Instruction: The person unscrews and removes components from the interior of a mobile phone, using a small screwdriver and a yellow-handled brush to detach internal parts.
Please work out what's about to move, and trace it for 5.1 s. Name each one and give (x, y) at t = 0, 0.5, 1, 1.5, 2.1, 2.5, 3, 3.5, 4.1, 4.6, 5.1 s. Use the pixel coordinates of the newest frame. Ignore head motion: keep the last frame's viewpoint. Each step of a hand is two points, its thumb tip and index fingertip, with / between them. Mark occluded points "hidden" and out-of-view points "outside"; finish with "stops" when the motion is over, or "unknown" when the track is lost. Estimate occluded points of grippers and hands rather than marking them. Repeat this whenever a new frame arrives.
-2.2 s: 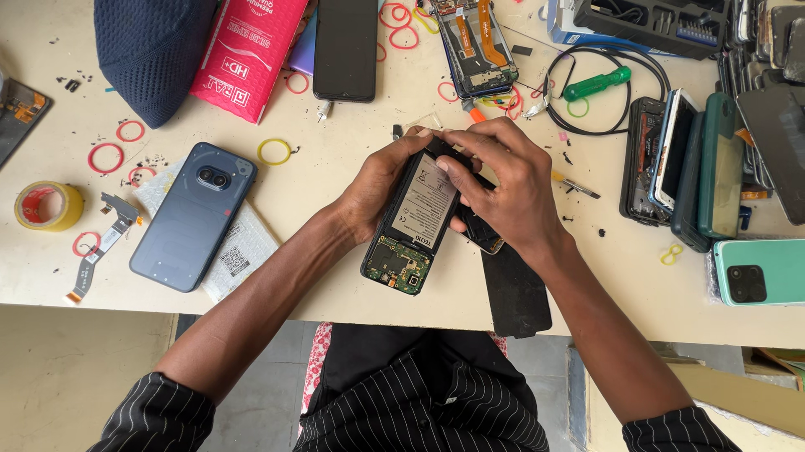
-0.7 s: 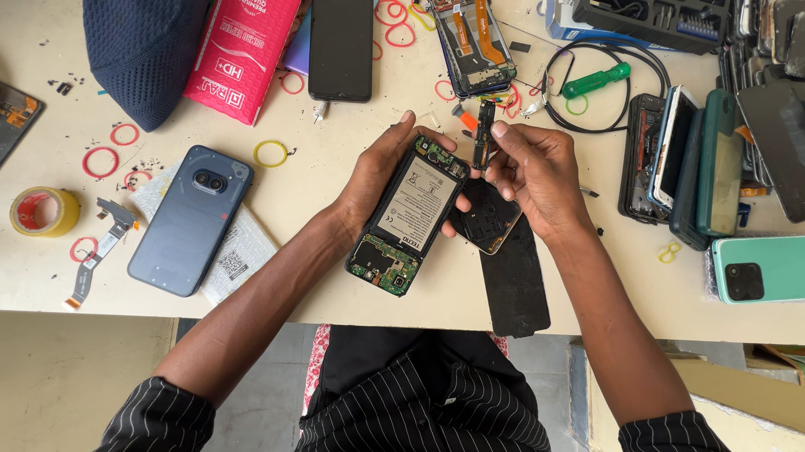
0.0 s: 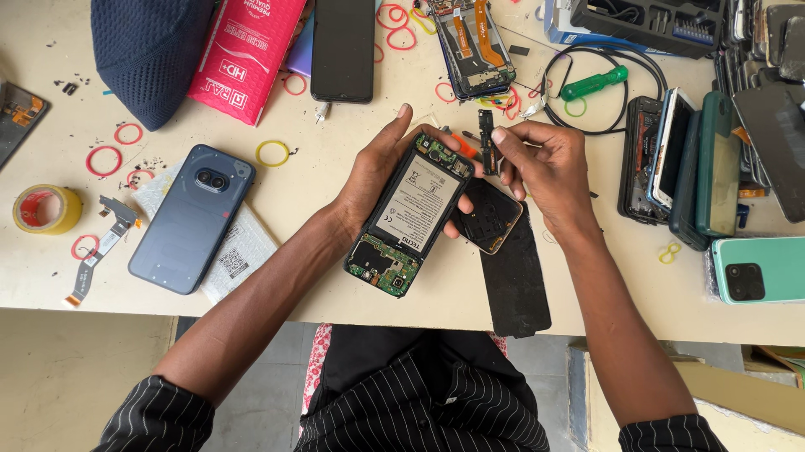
opened Tecno phone with exposed battery: (410, 213) (412, 218) (413, 209) (427, 218) (425, 222) (423, 217) (415, 215) (421, 225) (445, 173) (425, 142) (419, 175)
small black plastic phone part: (487, 142) (484, 195) hidden hidden hidden hidden hidden hidden hidden hidden hidden
left hand: (402, 105)/(456, 148) (401, 103)/(461, 151) (404, 108)/(455, 141) (418, 126)/(467, 142) (422, 125)/(469, 140) (416, 119)/(466, 131) (414, 118)/(472, 134) (429, 125)/(484, 150) (362, 88)/(442, 134) (421, 141)/(420, 103) (426, 144)/(431, 123)
right hand: (497, 134)/(491, 149) (482, 177)/(487, 174) (459, 161)/(466, 142) (438, 172)/(443, 152) (436, 171)/(439, 155) (436, 168)/(443, 148) (467, 146)/(464, 124) (468, 167)/(455, 153) (521, 133)/(514, 126) (499, 185)/(510, 179) (505, 155)/(501, 184)

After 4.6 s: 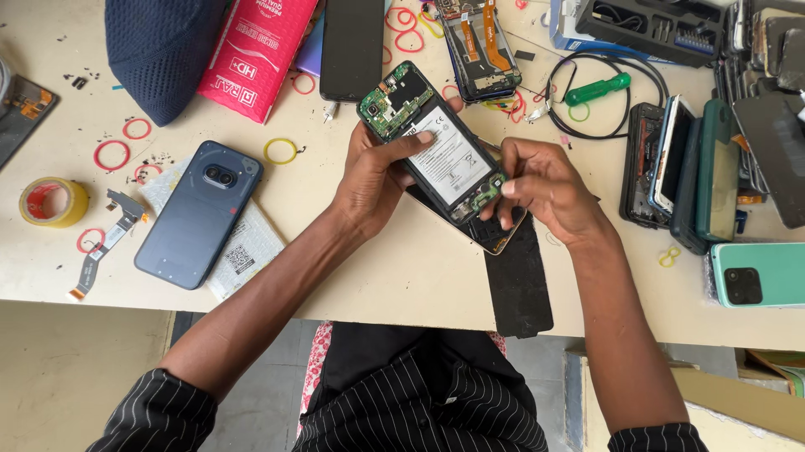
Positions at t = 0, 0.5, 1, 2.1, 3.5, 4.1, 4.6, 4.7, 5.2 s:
opened Tecno phone with exposed battery: (434, 143) (427, 175) (416, 167) (419, 166) (416, 157) (418, 157) (415, 154) (413, 155) (413, 148)
yellow-handled brush: (569, 179) (569, 179) (530, 161) (546, 135) (555, 173) (548, 172) (568, 166) (575, 168) (612, 158)
left hand: (430, 142)/(430, 104) (435, 144)/(440, 124) (400, 119)/(443, 118) (376, 97)/(435, 113) (358, 92)/(398, 78) (359, 92)/(399, 78) (361, 96)/(388, 79) (359, 94)/(386, 78) (409, 110)/(374, 71)
right hand: (506, 186)/(516, 181) (512, 157)/(508, 185) (523, 170)/(530, 152) (505, 155)/(534, 126) (490, 194)/(525, 171) (486, 194)/(525, 169) (486, 190)/(515, 175) (487, 194)/(516, 178) (499, 182)/(534, 165)

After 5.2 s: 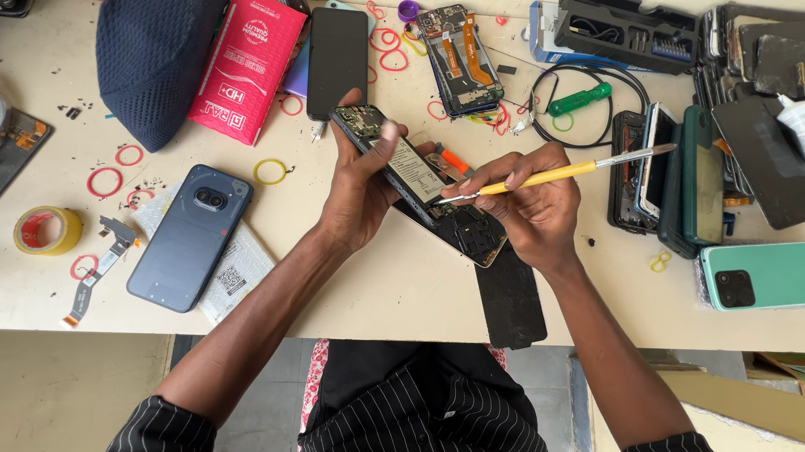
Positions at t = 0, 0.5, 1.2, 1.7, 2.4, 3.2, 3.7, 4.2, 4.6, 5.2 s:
opened Tecno phone with exposed battery: (396, 163) (406, 157) (402, 154) (398, 151) (395, 149) (397, 150) stops
yellow-handled brush: (553, 175) (569, 167) (575, 178) (572, 198) (569, 212) (561, 214) (572, 178) (565, 214) (556, 226) (551, 234)
left hand: (389, 128)/(356, 91) (412, 171)/(362, 93) (414, 168)/(406, 117) (404, 157)/(400, 113) (393, 151)/(396, 114) (389, 141)/(396, 119) (396, 156)/(417, 108) (387, 149)/(413, 108) (379, 144)/(406, 111) (377, 144)/(407, 118)
right hand: (479, 194)/(512, 176) (493, 187)/(527, 172) (498, 187)/(531, 172) (499, 189)/(535, 182) (499, 191)/(537, 191) (498, 189)/(535, 190) (504, 184)/(540, 170) (503, 198)/(535, 194) (493, 195)/(530, 197) (498, 197)/(529, 201)

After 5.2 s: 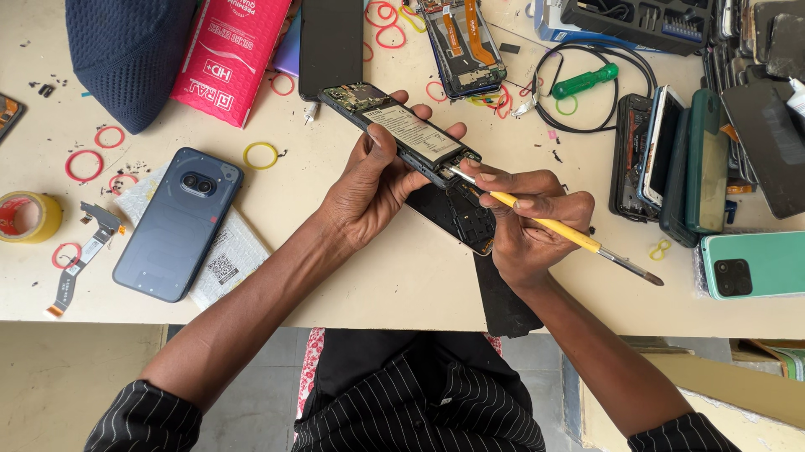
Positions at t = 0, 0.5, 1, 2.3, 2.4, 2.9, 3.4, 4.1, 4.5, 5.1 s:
yellow-handled brush: (555, 225) (555, 225) (556, 224) (556, 225) (557, 225) (555, 227) (562, 206) (558, 228) (558, 232) (541, 246)
left hand: (374, 127)/(405, 99) (373, 124)/(406, 100) (372, 125)/(405, 102) (375, 125)/(408, 103) (374, 125)/(408, 102) (387, 119)/(410, 93) (402, 132)/(423, 88) (412, 136)/(426, 95) (415, 137)/(425, 94) (398, 123)/(400, 93)
right hand: (500, 186)/(533, 190) (500, 185)/(532, 190) (499, 185)/(532, 189) (502, 186)/(535, 192) (502, 185)/(535, 191) (501, 187)/(532, 193) (491, 196)/(527, 187) (493, 208)/(521, 206) (494, 215)/(517, 211) (490, 202)/(512, 207)

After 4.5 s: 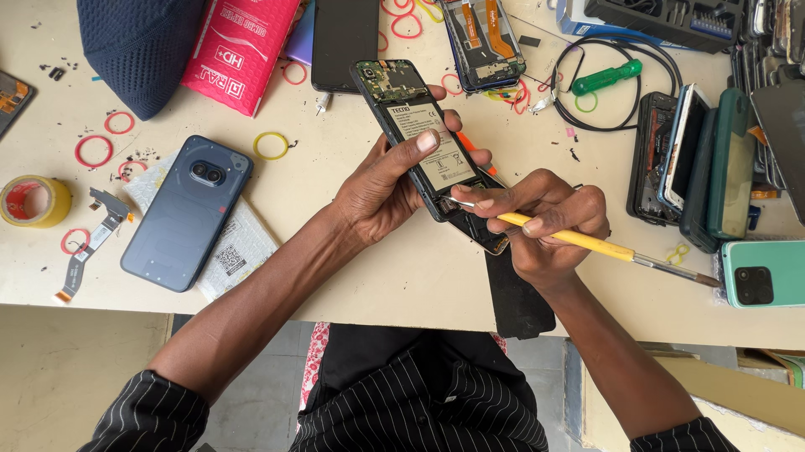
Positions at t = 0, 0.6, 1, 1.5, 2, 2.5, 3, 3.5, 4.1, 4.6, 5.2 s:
opened Tecno phone with exposed battery: (418, 138) (408, 129) (414, 133) (415, 136) (417, 137) (418, 139) (425, 132) (416, 127) (413, 125) (408, 131) (402, 133)
yellow-handled brush: (576, 237) (557, 251) (564, 250) (564, 249) (562, 250) (564, 253) (549, 234) (569, 236) (577, 229) (581, 215) (571, 227)
left hand: (430, 135)/(441, 91) (414, 120)/(416, 89) (412, 118)/(424, 95) (413, 120)/(424, 98) (412, 121)/(426, 99) (411, 122)/(426, 101) (405, 110)/(433, 72) (406, 112)/(429, 65) (413, 119)/(428, 70) (425, 128)/(416, 95) (426, 127)/(404, 96)
right hand: (510, 218)/(534, 214) (505, 203)/(529, 210) (508, 199)/(527, 207) (509, 200)/(521, 205) (504, 202)/(518, 203) (506, 201)/(518, 207) (518, 198)/(550, 214) (519, 204)/(547, 204) (514, 206)/(544, 196) (499, 190)/(532, 186) (506, 194)/(537, 196)

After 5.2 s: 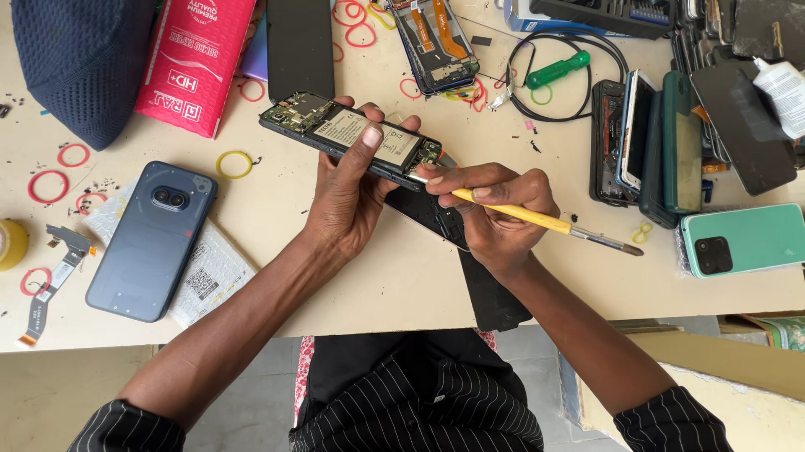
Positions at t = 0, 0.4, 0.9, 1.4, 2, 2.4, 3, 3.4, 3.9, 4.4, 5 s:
yellow-handled brush: (521, 213) (513, 236) (508, 241) (507, 244) (505, 244) (505, 244) (519, 226) (497, 246) (489, 259) (483, 258) (480, 260)
left hand: (374, 130)/(354, 102) (366, 130)/(356, 103) (360, 128)/(358, 105) (358, 127)/(360, 105) (357, 127)/(360, 109) (355, 127)/(360, 111) (381, 130)/(360, 97) (369, 125)/(353, 100) stops
right hand: (459, 188)/(485, 187) (452, 196)/(466, 194) (449, 198)/(464, 196) (450, 198)/(462, 195) (453, 198)/(464, 195) (453, 198)/(464, 192) (451, 193)/(476, 186) (441, 197)/(461, 199) (439, 201)/(453, 211) (436, 199)/(448, 209) (434, 200)/(445, 208)

